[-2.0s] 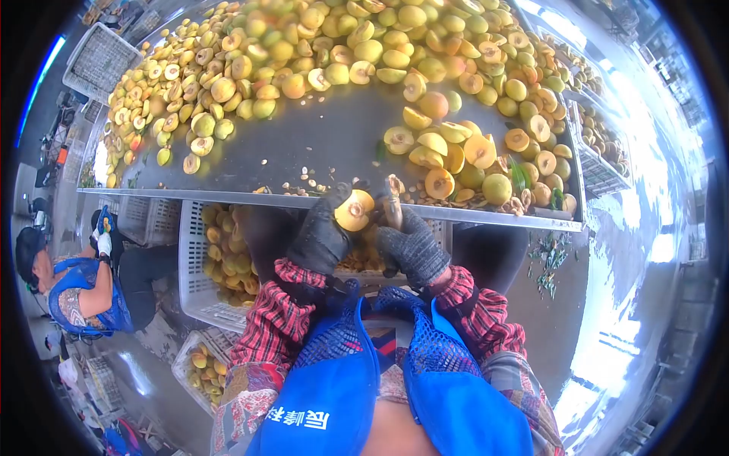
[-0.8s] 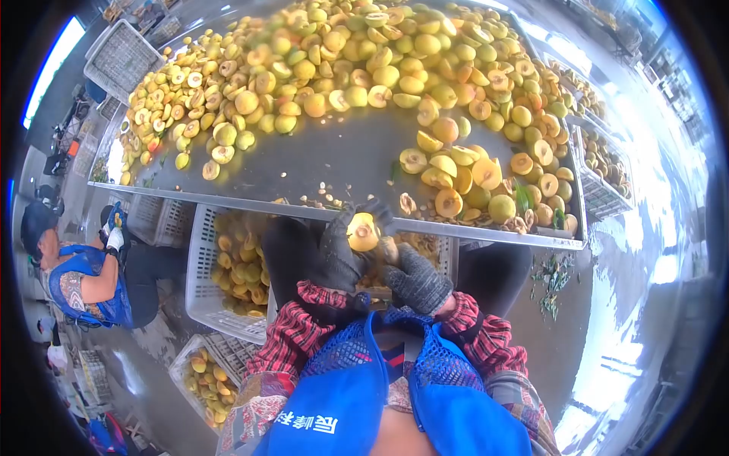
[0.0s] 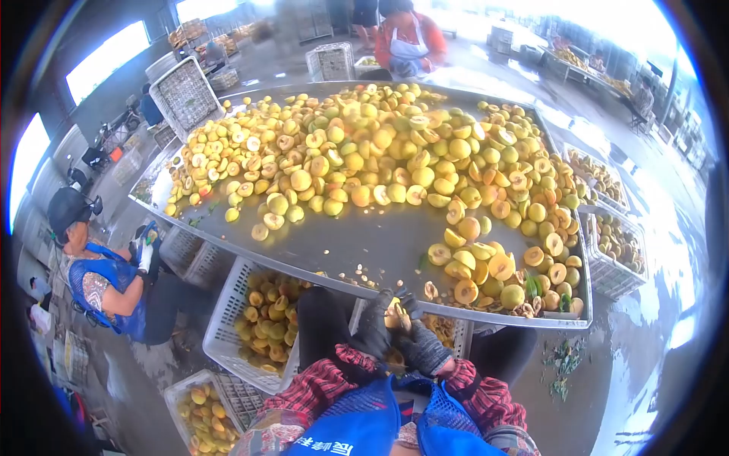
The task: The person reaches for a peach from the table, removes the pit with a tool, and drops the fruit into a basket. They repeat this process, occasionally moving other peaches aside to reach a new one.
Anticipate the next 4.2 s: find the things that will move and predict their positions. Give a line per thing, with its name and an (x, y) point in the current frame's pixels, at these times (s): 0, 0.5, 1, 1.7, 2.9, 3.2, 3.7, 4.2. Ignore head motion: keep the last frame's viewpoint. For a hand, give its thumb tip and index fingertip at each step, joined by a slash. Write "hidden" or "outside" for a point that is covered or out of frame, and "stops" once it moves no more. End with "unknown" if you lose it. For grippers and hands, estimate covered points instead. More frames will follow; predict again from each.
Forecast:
wooden-handled pitting tool: (403, 318) (442, 293) (449, 305) (410, 442) (393, 315) (393, 319) (391, 333) (394, 340)
yellow peach half: (393, 312) (370, 303) (373, 304) (372, 305) (383, 310) (385, 314) (388, 323) (390, 328)
left hand: (388, 293)/(405, 291) (364, 285)/(374, 282) (387, 296)/(387, 291) (365, 307)/(378, 304) (372, 294)/(395, 291) (383, 295)/(396, 292) (394, 320)/(401, 310) (394, 316)/(406, 319)
right hand: (397, 341)/(399, 327) (442, 318)/(449, 301) (450, 332)/(459, 312) (468, 412)/(471, 387) (396, 344)/(393, 314) (395, 344)/(387, 314) (394, 357)/(389, 341) (391, 359)/(390, 361)

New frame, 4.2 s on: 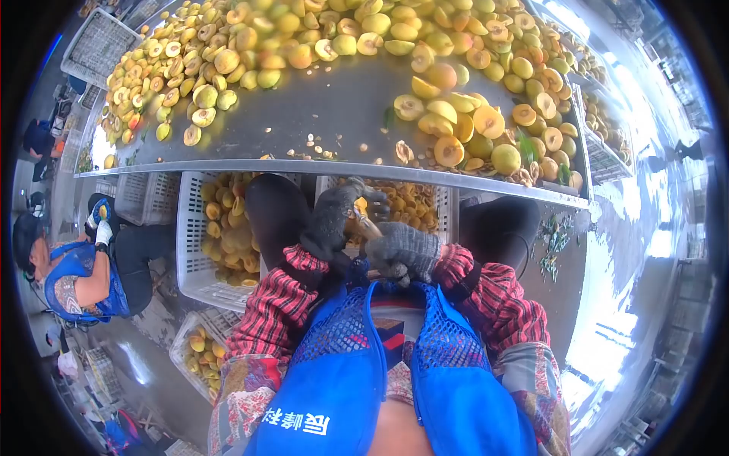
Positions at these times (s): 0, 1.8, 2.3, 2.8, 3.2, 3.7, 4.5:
wooden-handled pitting tool: (368, 226) (460, 195) (403, 192) (384, 201) (380, 202) (375, 200) (367, 200)
greenish-yellow peach half: (409, 107) (398, 117) (369, 176) (358, 182) (361, 188) (366, 191) (360, 188)
left hand: (361, 193)/(378, 195) (404, 113)/(406, 108) (371, 177)/(373, 159) (342, 162)/(366, 155) (350, 162)/(373, 156) (372, 181)/(379, 170) (347, 169)/(368, 162)
right hand: (368, 254)/(367, 255) (441, 215)/(440, 206) (393, 216)/(392, 205) (382, 232)/(388, 219) (381, 230)/(382, 214) (375, 228)/(366, 189) (363, 229)/(360, 199)

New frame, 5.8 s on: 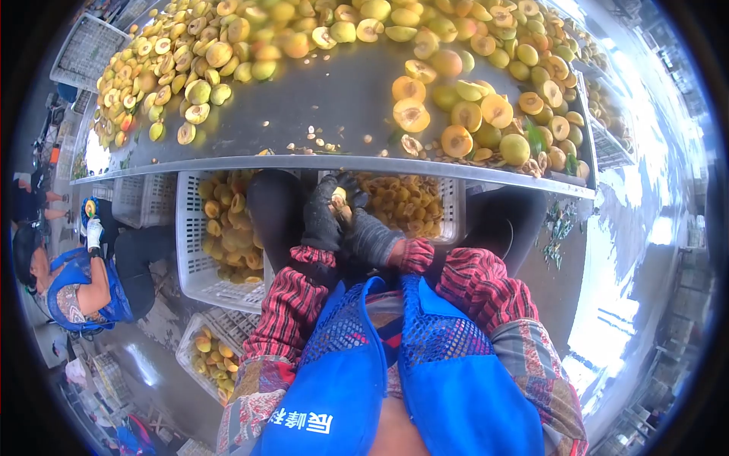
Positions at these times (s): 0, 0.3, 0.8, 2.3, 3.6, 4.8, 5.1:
wooden-handled pitting tool: (343, 210) (338, 207) (338, 209) (341, 208) (350, 218) (383, 214) (383, 222)
left hand: (342, 190)/(343, 180) (339, 193)/(340, 190) (328, 180)/(342, 178) (332, 174)/(348, 171) (346, 187)/(354, 193) (215, 207)/(217, 195) (373, 110)/(366, 105)
right hand: (340, 245)/(333, 211) (338, 250)/(338, 207) (337, 238)/(338, 205) (355, 246)/(352, 245) (351, 251)/(355, 254) (383, 237)/(388, 234) (386, 247)/(390, 240)

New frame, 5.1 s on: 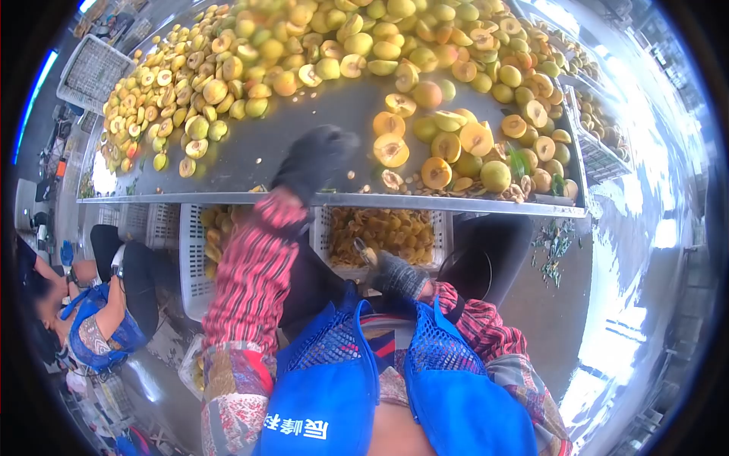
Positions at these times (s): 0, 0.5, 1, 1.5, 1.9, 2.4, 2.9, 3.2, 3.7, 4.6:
wooden-handled pitting tool: (367, 253) (431, 232) (368, 228) (355, 224) (347, 231) (347, 242) (348, 245) (339, 249) (332, 248) (329, 244)
yellow peach half: (391, 149) (390, 149) (333, 215) (335, 220) (342, 223) (340, 234) (338, 234) (334, 235) (338, 229) (339, 220)
left hand: (348, 152)/(343, 146) (387, 140)/(402, 138) (333, 204)/(341, 191) (308, 203)/(336, 193) (331, 212)/(344, 207) (340, 226)/(348, 218) (337, 226)/(346, 221) (336, 231)/(336, 217) (326, 224)/(324, 210) (313, 206)/(328, 202)
right hand: (370, 276)/(375, 270) (419, 257)/(421, 250) (368, 258)/(370, 239) (358, 252)/(359, 238) (344, 256)/(332, 231) (356, 266)/(355, 256) (358, 276)/(359, 272) (339, 279)/(347, 281) (333, 276)/(340, 278) (330, 265)/(328, 273)

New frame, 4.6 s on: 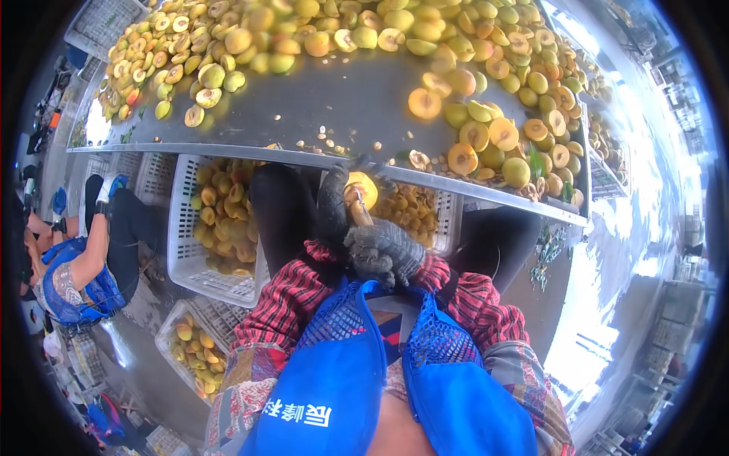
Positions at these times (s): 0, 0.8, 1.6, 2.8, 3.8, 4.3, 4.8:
wooden-handled pitting tool: (360, 212) (378, 216) (424, 209) (444, 181) (393, 196) (382, 210) (383, 220)
orange-yellow peach half: (425, 104) (425, 104) (429, 113) (424, 184) (384, 190) (379, 199) (375, 203)
left hand: (339, 171)/(353, 169) (230, 174)/(230, 164) (431, 109)/(427, 99) (412, 197)/(416, 176) (370, 160)/(393, 157) (386, 188)/(391, 172) (380, 199)/(390, 186)
right hand: (360, 234)/(352, 243) (388, 245)/(389, 233) (423, 230)/(423, 224) (416, 213)/(420, 203) (396, 224)/(395, 210) (391, 237)/(378, 207) (379, 257)/(378, 242)

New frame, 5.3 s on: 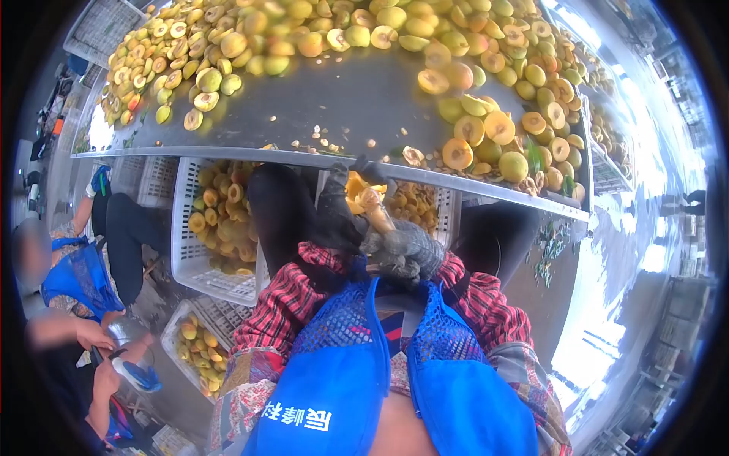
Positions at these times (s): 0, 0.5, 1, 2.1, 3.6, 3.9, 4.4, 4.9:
wooden-handled pitting tool: (377, 214) (392, 210) (418, 217) (383, 201) (367, 192) (366, 193) (351, 196) (352, 196)
yellow peach half: (433, 81) (433, 81) (445, 79) (361, 190) (312, 184) (307, 182) (328, 186) (333, 190)
left hand: (345, 172)/(371, 165) (223, 159)/(220, 146) (451, 88)/(436, 76) (352, 171)/(374, 157) (295, 170)/(313, 154) (311, 171)/(317, 162) (309, 166)/(337, 153) (314, 166)/(345, 153)
right hand: (385, 238)/(365, 243) (395, 233)/(388, 218) (416, 233)/(422, 229) (384, 230)/(388, 217) (362, 212)/(358, 198) (362, 215)/(362, 208) (352, 224)/(354, 212) (356, 232)/(349, 190)

